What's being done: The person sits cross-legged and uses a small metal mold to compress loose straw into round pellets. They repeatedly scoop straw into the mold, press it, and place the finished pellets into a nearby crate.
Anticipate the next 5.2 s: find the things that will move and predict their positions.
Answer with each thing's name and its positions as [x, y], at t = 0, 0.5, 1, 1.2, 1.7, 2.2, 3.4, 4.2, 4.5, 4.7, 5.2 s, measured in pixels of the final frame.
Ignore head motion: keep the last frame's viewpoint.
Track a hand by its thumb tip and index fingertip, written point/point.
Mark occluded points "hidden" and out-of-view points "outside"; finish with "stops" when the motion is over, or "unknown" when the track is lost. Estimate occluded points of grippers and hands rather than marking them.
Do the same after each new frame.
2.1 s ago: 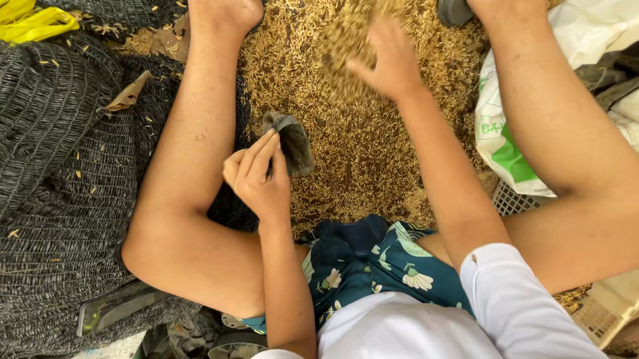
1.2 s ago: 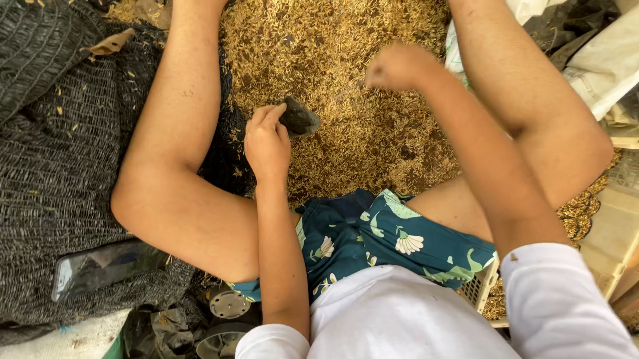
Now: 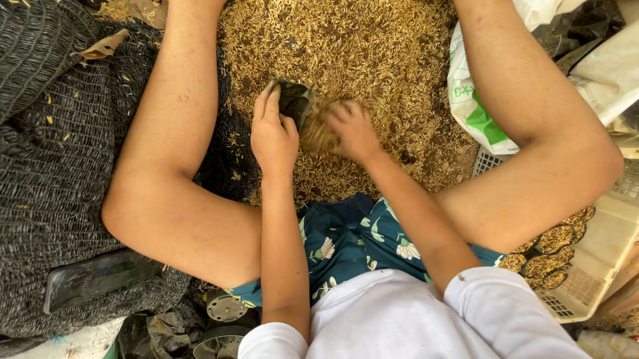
small black plastic seedling pot: [293, 104] [319, 114] [316, 114] [316, 110] [311, 105] [279, 105] [320, 117] [310, 109] [319, 116] [313, 109] [304, 104]
left hand: [279, 116]/[276, 88] [311, 131]/[310, 103] [316, 133]/[308, 104] [314, 131]/[304, 96] [307, 122]/[299, 92] [276, 124]/[260, 90] [311, 119]/[307, 106] [300, 125]/[296, 92] [310, 128]/[307, 93] [297, 122]/[295, 94] [295, 127]/[295, 85]
right hand: [331, 153]/[322, 113] [341, 101]/[337, 94] [331, 128]/[329, 108] [325, 132]/[324, 110] [328, 120]/[321, 105] [317, 25]/outside [338, 102]/[335, 95] [342, 105]/[343, 101] [332, 99]/[317, 103] [338, 108]/[337, 94] [344, 150]/[339, 122]

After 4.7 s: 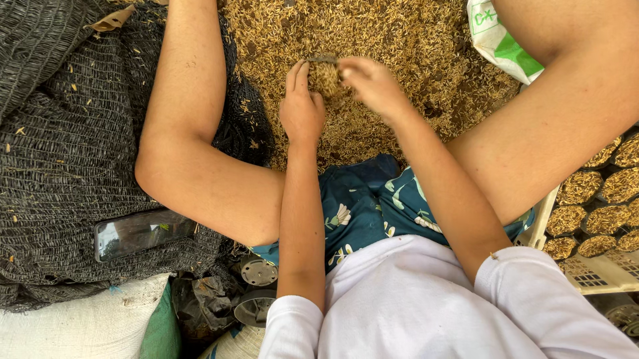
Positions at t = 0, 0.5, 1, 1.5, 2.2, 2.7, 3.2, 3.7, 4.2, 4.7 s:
small black plastic seedling pot: [323, 77] [314, 72] [324, 76] [327, 73] [311, 79] [324, 76] [333, 74] [320, 80] [321, 81] [317, 86]
left hand: [309, 94]/[304, 64] [308, 98]/[303, 54] [305, 82]/[311, 60] [305, 87]/[308, 59] [301, 85]/[294, 75] [319, 86]/[318, 100] [325, 67]/[315, 48] [302, 69]/[307, 61] [300, 87]/[297, 66] [305, 78]/[296, 62]
right hand: [349, 72]/[349, 59] [365, 120]/[358, 92] [340, 88]/[337, 80] [338, 85]/[337, 53] [322, 99]/[307, 75] [341, 103]/[327, 91] [375, 124]/[391, 105] [337, 90]/[333, 69] [361, 94]/[363, 93] [348, 70]/[356, 34]

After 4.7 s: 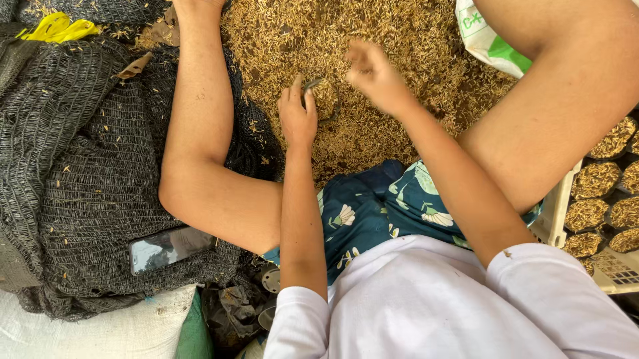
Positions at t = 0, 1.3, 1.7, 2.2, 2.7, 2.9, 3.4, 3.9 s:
small black plastic seedling pot: [319, 99] [327, 95] [328, 98] [326, 102] [328, 100] [327, 101] [340, 106] [325, 104]
left hand: [307, 93]/[298, 79] [325, 81]/[317, 76] [319, 97]/[315, 101] [322, 109]/[318, 129] [320, 112]/[317, 122] [325, 101]/[309, 99] [324, 102]/[313, 88] [318, 102]/[309, 114]
right hand: [346, 82]/[351, 47] [334, 139]/[326, 102] [339, 133]/[326, 108] [363, 123]/[332, 110] [349, 138]/[326, 111] [338, 143]/[331, 100] [364, 109]/[362, 96] [338, 121]/[329, 92]

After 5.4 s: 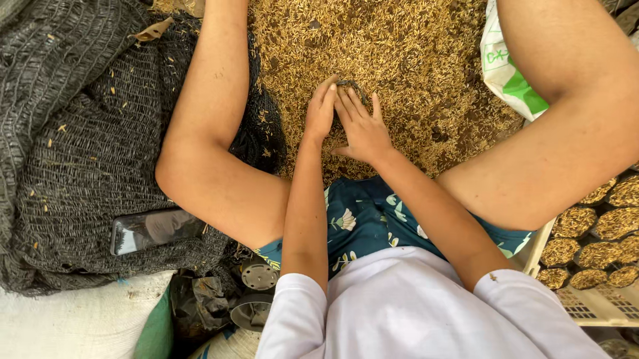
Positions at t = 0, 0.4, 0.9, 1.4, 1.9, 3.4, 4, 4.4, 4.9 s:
small black plastic seedling pot: [348, 99] [341, 101] [343, 104] [353, 99] [340, 105] [340, 99] [340, 99] [340, 99] [320, 99]
left hand: [334, 82]/[337, 70] [331, 89]/[339, 84] [310, 77]/[332, 82] [340, 85]/[346, 82] [328, 95]/[336, 90] [353, 139]/[332, 122] [337, 105]/[328, 87] [325, 106]/[327, 84] [297, 100]/[303, 96]
right hand: [333, 154]/[338, 96] [339, 160]/[334, 106] [357, 111]/[361, 98] [331, 140]/[341, 100] [339, 122]/[332, 104] [368, 123]/[391, 109] [350, 104]/[345, 88] [343, 95]/[337, 72] [311, 113]/[308, 84]

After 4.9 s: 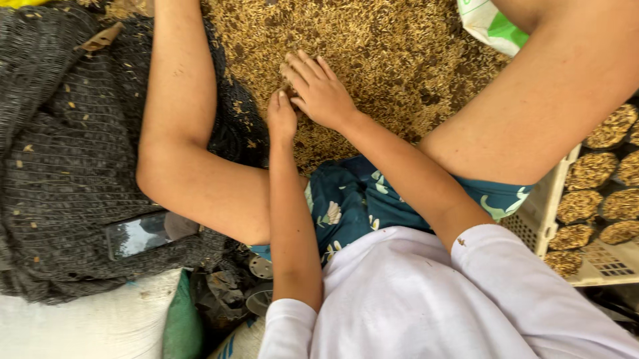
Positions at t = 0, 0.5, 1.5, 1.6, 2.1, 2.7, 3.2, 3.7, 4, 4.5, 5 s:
small black plastic seedling pot: [299, 82] [312, 80] [313, 82] [313, 82] [313, 82] [313, 82] [313, 82] [313, 82] [307, 85] [330, 71] [326, 80]
left hand: [280, 87]/[287, 82] [302, 68]/[295, 61] [326, 115]/[309, 104] [321, 120]/[314, 111] [310, 90]/[300, 78] [307, 83]/[302, 75] [295, 88]/[291, 60] [304, 72]/[286, 46] [287, 73]/[297, 64] [320, 62]/[312, 53] [306, 67]/[323, 58]
right hand: [293, 99]/[285, 68] [340, 107]/[329, 107] [330, 113]/[338, 97] [326, 117]/[331, 105] [320, 79]/[321, 69] [321, 80]/[317, 70] [318, 74]/[311, 57] [335, 34]/[335, 12] [307, 98]/[303, 58] [354, 79]/[359, 49] [327, 133]/[326, 71]

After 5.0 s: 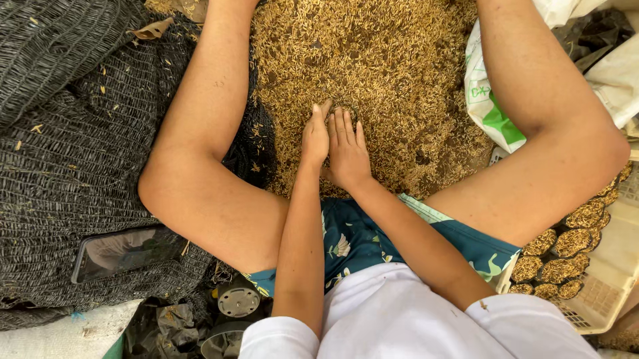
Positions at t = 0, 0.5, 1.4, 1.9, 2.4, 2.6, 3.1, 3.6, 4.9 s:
small black plastic seedling pot: [339, 123] [336, 124] [325, 130] [324, 126] [333, 121] [328, 123] [331, 124] [339, 124] [538, 296]
left hand: [315, 105]/[327, 101] [321, 115]/[314, 103] [308, 119]/[295, 112] [296, 109]/[290, 109] [310, 112]/[304, 97] [302, 107]/[303, 96] [302, 95]/[312, 92] [323, 108]/[327, 101] [244, 64]/[283, 66]
right hand: [320, 169]/[333, 114] [368, 141]/[377, 120] [336, 118]/[332, 113] [331, 120]/[323, 105] [335, 125]/[346, 97] [308, 143]/[320, 106] [332, 147]/[325, 120] [318, 171]/[331, 117] [544, 291]/[543, 294]

